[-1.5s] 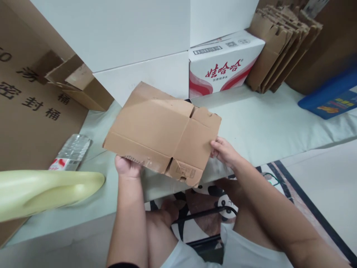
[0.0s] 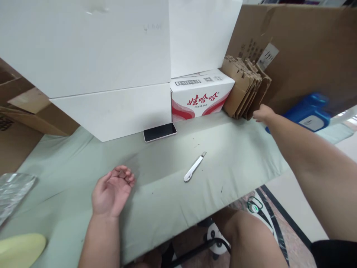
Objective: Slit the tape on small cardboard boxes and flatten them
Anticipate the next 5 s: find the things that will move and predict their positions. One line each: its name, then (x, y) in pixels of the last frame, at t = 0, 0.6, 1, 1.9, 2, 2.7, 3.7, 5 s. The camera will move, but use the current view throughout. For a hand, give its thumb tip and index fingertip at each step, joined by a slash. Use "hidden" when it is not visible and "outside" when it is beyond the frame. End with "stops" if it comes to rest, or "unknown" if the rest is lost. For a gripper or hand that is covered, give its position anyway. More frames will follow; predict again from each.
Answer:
small taped cardboard box: (38, 112) (38, 112) (39, 111) (116, 213) (126, 205) (135, 202) (156, 176) (157, 183)
white utility knife: (194, 167) (194, 167) (194, 167) (194, 167) (194, 167) (194, 167) (194, 167) (224, 193)
left hand: (112, 172)/(120, 171) (59, 206)/(62, 223) (33, 215)/(53, 224) (40, 208)/(64, 181) (54, 203)/(77, 182) (101, 186)/(109, 173) (133, 187)/(147, 202) (151, 199)/(146, 172)
right hand: (253, 113)/(256, 111) (92, 159)/(79, 157) (27, 136)/(21, 132) (185, 240)/(147, 250) (182, 219)/(155, 216) (164, 221)/(154, 199) (176, 207)/(166, 191) (203, 182)/(215, 180)

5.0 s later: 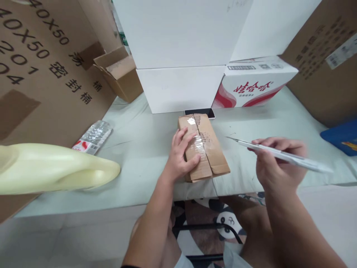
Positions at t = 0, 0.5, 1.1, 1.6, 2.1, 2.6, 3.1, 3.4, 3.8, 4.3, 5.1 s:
small taped cardboard box: (203, 147) (202, 146) (202, 145) (201, 143) (203, 141) (203, 141) (205, 141) (203, 136) (182, 129) (179, 127) (185, 130)
white utility knife: (282, 156) (247, 157) (241, 172) (241, 172) (238, 167) (237, 164) (248, 171) (278, 171) (224, 150) (239, 158) (239, 158)
left hand: (199, 156)/(197, 135) (197, 154)/(195, 135) (215, 179)/(210, 139) (213, 176)/(202, 140) (213, 175)/(200, 140) (212, 173)/(200, 140) (212, 174)/(198, 139) (190, 152)/(182, 135) (151, 141)/(151, 131) (149, 142)/(155, 138) (175, 149)/(180, 136)
right hand: (257, 147)/(268, 149) (226, 150)/(225, 152) (224, 164)/(223, 160) (224, 164)/(223, 162) (223, 159)/(222, 157) (222, 156)/(220, 155) (228, 162)/(225, 163) (262, 159)/(256, 161) (225, 153)/(225, 142) (209, 159)/(204, 150) (213, 157)/(208, 153)

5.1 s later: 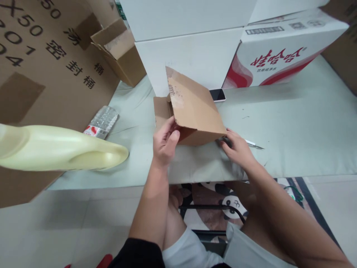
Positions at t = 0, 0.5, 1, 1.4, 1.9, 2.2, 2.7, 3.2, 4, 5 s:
small taped cardboard box: (191, 112) (194, 119) (208, 128) (219, 131) (228, 134) (225, 134) (227, 147) (224, 154) outside (339, 44)
left hand: (178, 130)/(184, 117) (183, 126)/(189, 126) (153, 133)/(161, 128) (242, 220)/(238, 222) (222, 155)/(203, 140) (209, 155)/(193, 142) (192, 152)/(182, 143) (179, 133)/(182, 136) (199, 134)/(201, 130) (202, 125)/(203, 124)
right hand: (221, 141)/(215, 137) (225, 140)/(229, 130) (228, 140)/(241, 121) (234, 146)/(249, 124) (250, 150)/(261, 120) (258, 150)/(254, 130) (282, 142)/(270, 141) (290, 150)/(283, 141) outside/(356, 140) (343, 65)/outside

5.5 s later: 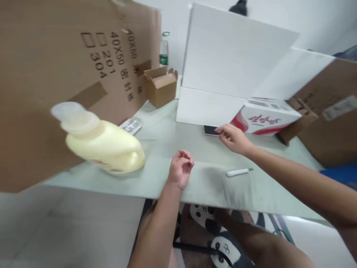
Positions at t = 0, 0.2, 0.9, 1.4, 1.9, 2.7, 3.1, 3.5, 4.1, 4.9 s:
small taped cardboard box: (162, 87) (162, 87) (159, 99) (205, 173) (211, 155) (219, 159) (217, 164) (212, 142) (228, 147) (231, 144)
left hand: (192, 160)/(187, 156) (184, 159)/(180, 154) (166, 153)/(165, 147) (164, 147)/(163, 136) (178, 147)/(178, 148) (202, 146)/(190, 136) (203, 150)/(202, 144) (186, 140)/(186, 143) (215, 153)/(204, 150) (206, 152)/(211, 153)
right hand: (222, 136)/(216, 133) (173, 119)/(166, 116) (164, 112)/(162, 110) (242, 191)/(242, 189) (243, 170)/(246, 165) (243, 172)/(250, 157) (250, 178)/(246, 162) (238, 184)/(234, 157) (254, 177)/(258, 152) (265, 173)/(251, 158)

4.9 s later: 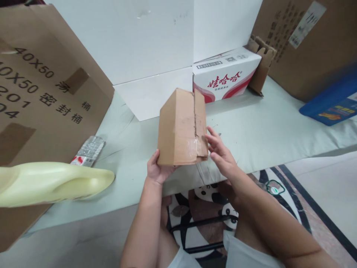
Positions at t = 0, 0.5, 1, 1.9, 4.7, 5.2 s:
small taped cardboard box: (183, 128) (162, 122) (164, 125) (161, 125) (185, 147) (184, 143)
white utility knife: hidden (216, 145) (202, 150) (205, 161) hidden hidden
left hand: (158, 148)/(169, 145) (147, 147)/(160, 139) (149, 151)/(154, 142) (147, 151)/(152, 143) (142, 149)/(152, 140) (165, 155)/(146, 139)
right hand: (210, 149)/(201, 136) (212, 144)/(212, 142) (206, 158)/(194, 144) (203, 163)/(189, 151) (223, 140)/(212, 128) (210, 144)/(207, 130)

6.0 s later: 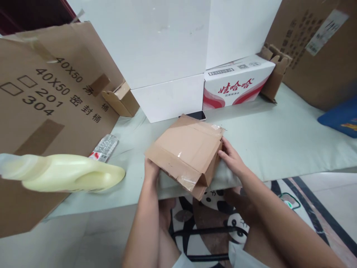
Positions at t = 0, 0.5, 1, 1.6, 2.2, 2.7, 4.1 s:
small taped cardboard box: (186, 155) (182, 156) (184, 138) (188, 137) (177, 140) (250, 105) (301, 64)
left hand: (164, 152)/(161, 149) (153, 147)/(157, 147) (163, 148)/(161, 146) (167, 149)/(165, 147) (157, 148)/(159, 142) (162, 145)/(165, 143) (173, 138)/(176, 140)
right hand: (217, 151)/(216, 135) (226, 142)/(231, 132) (208, 156)/(213, 138) (214, 153)/(213, 135) (208, 156)/(205, 146) (270, 141)/(270, 138) (280, 87)/(284, 84)

